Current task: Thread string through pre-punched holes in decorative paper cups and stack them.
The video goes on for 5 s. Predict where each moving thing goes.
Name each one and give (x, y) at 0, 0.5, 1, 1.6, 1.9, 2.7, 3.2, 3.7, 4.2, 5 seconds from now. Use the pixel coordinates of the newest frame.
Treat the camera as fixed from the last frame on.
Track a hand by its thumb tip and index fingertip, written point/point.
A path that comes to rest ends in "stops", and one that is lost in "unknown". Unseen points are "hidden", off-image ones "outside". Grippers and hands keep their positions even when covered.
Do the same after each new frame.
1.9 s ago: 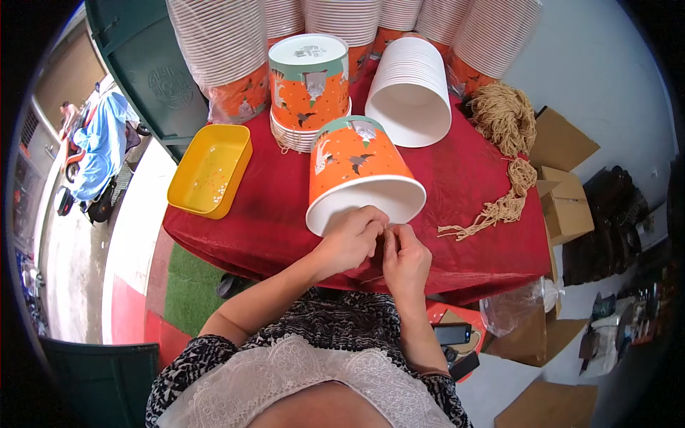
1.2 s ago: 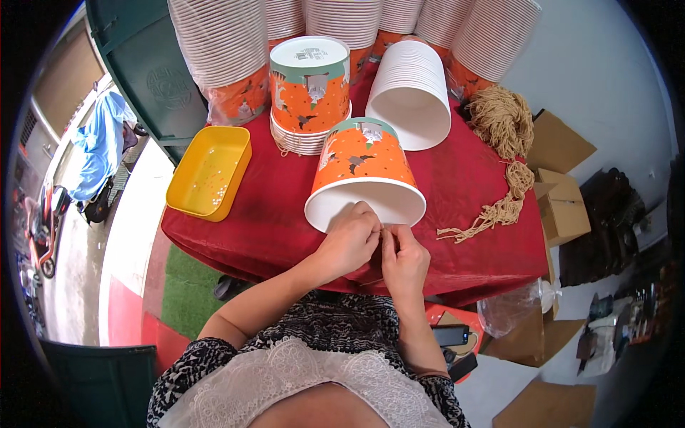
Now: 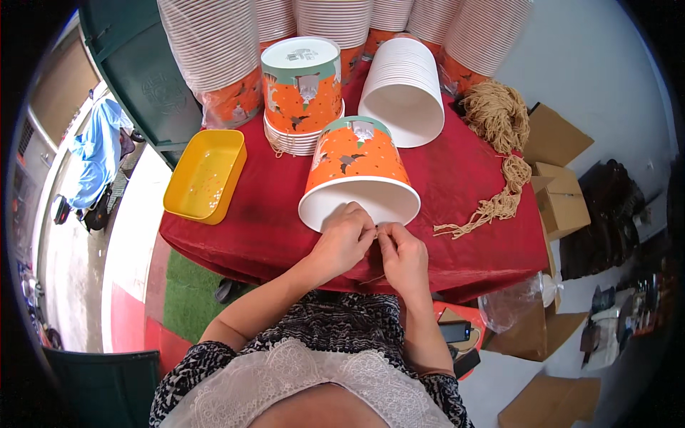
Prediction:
orange Halloween paper cup: (359, 174) (361, 175) (356, 174) (356, 175) (355, 176) (349, 157) (333, 174) (348, 175) (341, 167) (330, 155)
piece of tan string: (377, 232) (377, 232) (380, 239) (377, 245) (379, 247) (400, 267) (390, 271) (413, 224) (391, 225) (394, 185)
left hand: (367, 229)/(366, 229) (368, 235)/(368, 235) (365, 228)/(361, 231) (362, 225)/(358, 224) (362, 227)/(357, 222) (310, 271)/(296, 235) (337, 231)/(304, 125) (311, 183)/(278, 141) (287, 162)/(315, 161) (337, 243)/(335, 226)
right hand: (381, 233)/(381, 231) (381, 233)/(380, 233) (385, 247)/(388, 244) (384, 257)/(388, 257) (385, 259)/(390, 258) (413, 199)/(419, 170) (395, 191)/(396, 155) (424, 253)/(418, 251) (431, 310)/(419, 309) (435, 215)/(427, 229)

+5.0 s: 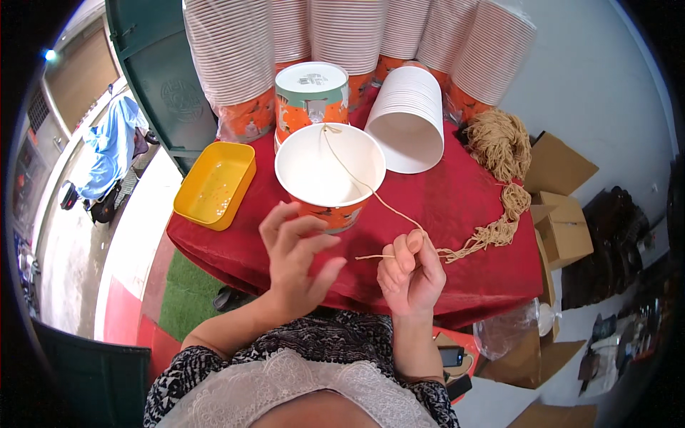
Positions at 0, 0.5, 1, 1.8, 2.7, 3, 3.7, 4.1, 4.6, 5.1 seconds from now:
orange Halloween paper cup: (330, 178) (330, 178) (330, 178) (334, 180) (333, 175) (332, 176) (342, 170) (349, 195) stops
piece of tan string: (387, 207) (389, 210) (364, 212) (370, 204) (370, 201) (370, 206) (329, 178) (349, 225) (354, 222) (353, 231)
left hand: (331, 258)/(330, 241) (341, 262)/(342, 255) (329, 253)/(332, 241) (322, 228)/(323, 216) (332, 221)/(334, 214) (346, 221)/(334, 222) (343, 235)/(342, 231) (347, 259)/(345, 253) (359, 246)/(355, 249) (362, 242)/(356, 253)
right hand: (426, 237)/(416, 249) (404, 247)/(399, 233) (357, 264)/(357, 264) (357, 245)/(363, 253) (350, 227)/(356, 234) (357, 235)/(364, 229) (367, 228)/(366, 220) (372, 260)/(377, 255) (380, 257)/(376, 244) (390, 262)/(385, 248)

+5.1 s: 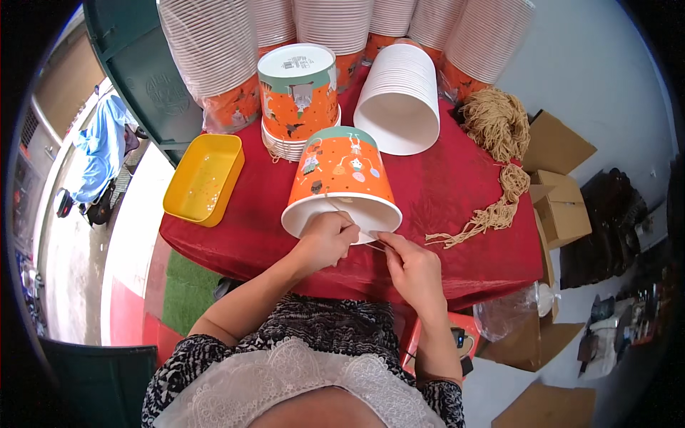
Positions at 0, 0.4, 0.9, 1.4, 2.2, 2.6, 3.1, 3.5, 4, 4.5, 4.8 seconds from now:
piece of tan string: (348, 219) (346, 220) (321, 259) (334, 252) (340, 244) (338, 245) (341, 247) (338, 248) (330, 249) stops
left hand: (358, 230)/(352, 241) (358, 238)/(352, 247) (361, 241)/(355, 235) (355, 241)/(352, 242) (355, 238)/(352, 239) (353, 241)/(350, 241) (358, 240)/(362, 232) (347, 242)/(346, 233) (351, 242)/(347, 236) (345, 237)/(341, 234) (345, 237)/(341, 233)
right hand: (388, 250)/(382, 236) (389, 254)/(386, 247) (320, 306)/(307, 298) (381, 241)/(380, 223) (365, 240)/(367, 240) (365, 245)/(366, 241) (372, 238)/(369, 227) (368, 241)/(365, 226) (369, 240)/(361, 224) (363, 243)/(365, 241) (361, 250)/(364, 247)

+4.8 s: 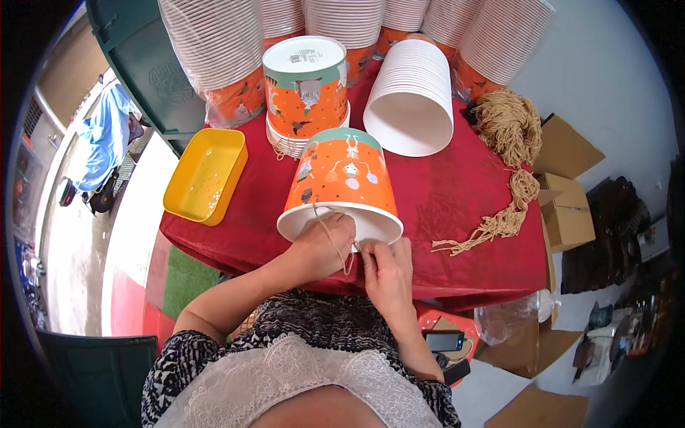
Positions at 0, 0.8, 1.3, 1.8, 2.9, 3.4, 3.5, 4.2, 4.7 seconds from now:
piece of tan string: (336, 248) (339, 243) (341, 239) (344, 241) (346, 242) (348, 244) (348, 244) (379, 242) (344, 262)
left hand: (350, 239)/(346, 235) (348, 235)/(342, 235) (365, 237)/(357, 245) (366, 235)/(362, 241) (362, 251)/(359, 246) (359, 250)/(360, 245) (359, 251)/(360, 246) (357, 244)/(356, 241) (358, 243)/(356, 243)
right hand: (366, 254)/(369, 251) (366, 266)/(365, 258) (367, 263)/(367, 256) (369, 264)/(369, 258) (376, 264)/(381, 248) (362, 266)/(371, 245) (362, 265)/(370, 245) (396, 269)/(397, 268) (392, 264)/(388, 259)

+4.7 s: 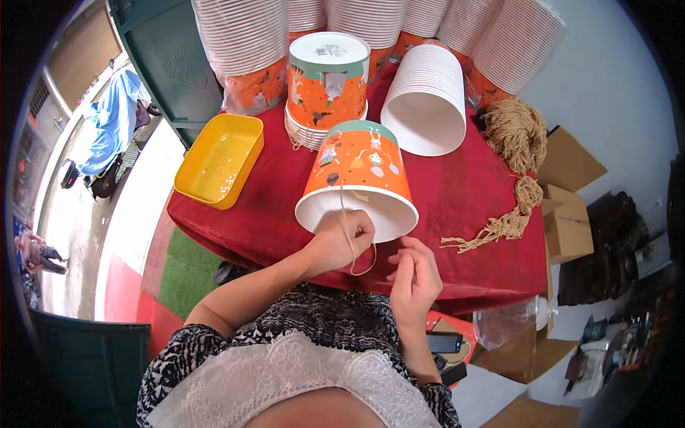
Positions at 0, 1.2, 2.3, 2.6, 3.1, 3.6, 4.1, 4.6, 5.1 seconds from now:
left hand: (368, 236)/(366, 236) (375, 228)/(373, 232) (365, 239)/(361, 236) (364, 237)/(360, 236) (363, 235)/(361, 233) (365, 243)/(362, 238) (361, 236)/(358, 236) (361, 235)/(355, 233) (360, 233)/(353, 230)
right hand: (402, 257)/(398, 252) (375, 238)/(380, 234) (377, 235)/(380, 233) (373, 241)/(376, 235) (379, 239)/(377, 235) (378, 236)/(376, 235) (375, 243)/(378, 238) (379, 257)/(382, 255) (379, 262)/(383, 263)

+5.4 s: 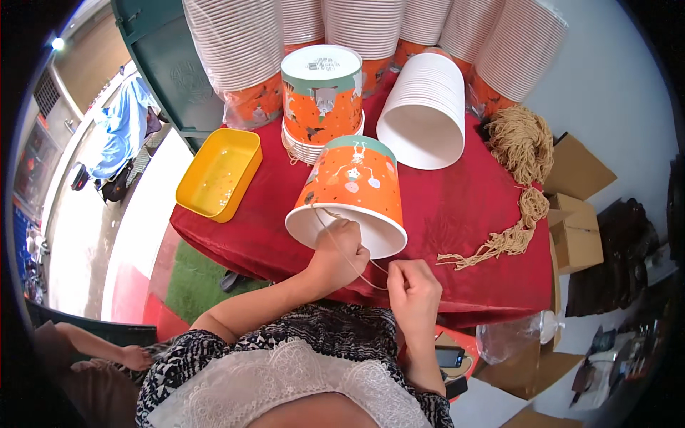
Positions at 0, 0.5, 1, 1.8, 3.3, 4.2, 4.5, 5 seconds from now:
orange Halloween paper cup: (350, 196) (368, 196) (348, 227) (224, 59) (311, 36) (329, 63) (330, 69) (327, 79)
piece of tan string: (356, 271) (371, 281) hidden hidden hidden hidden hidden hidden
left hand: (360, 246)/(352, 244) (352, 265)/(356, 266) (300, 244)/(307, 179) (223, 79)/(169, 62) (310, 50)/(262, 18) (315, 75)/(288, 34) (317, 85)/(293, 39) (324, 83)/(281, 30)
right hand: (395, 268)/(396, 265) (404, 242)/(398, 248) (389, 251)/(400, 230) (414, 291)/(411, 262) (432, 257)/(426, 243) (430, 255)/(423, 246) stops

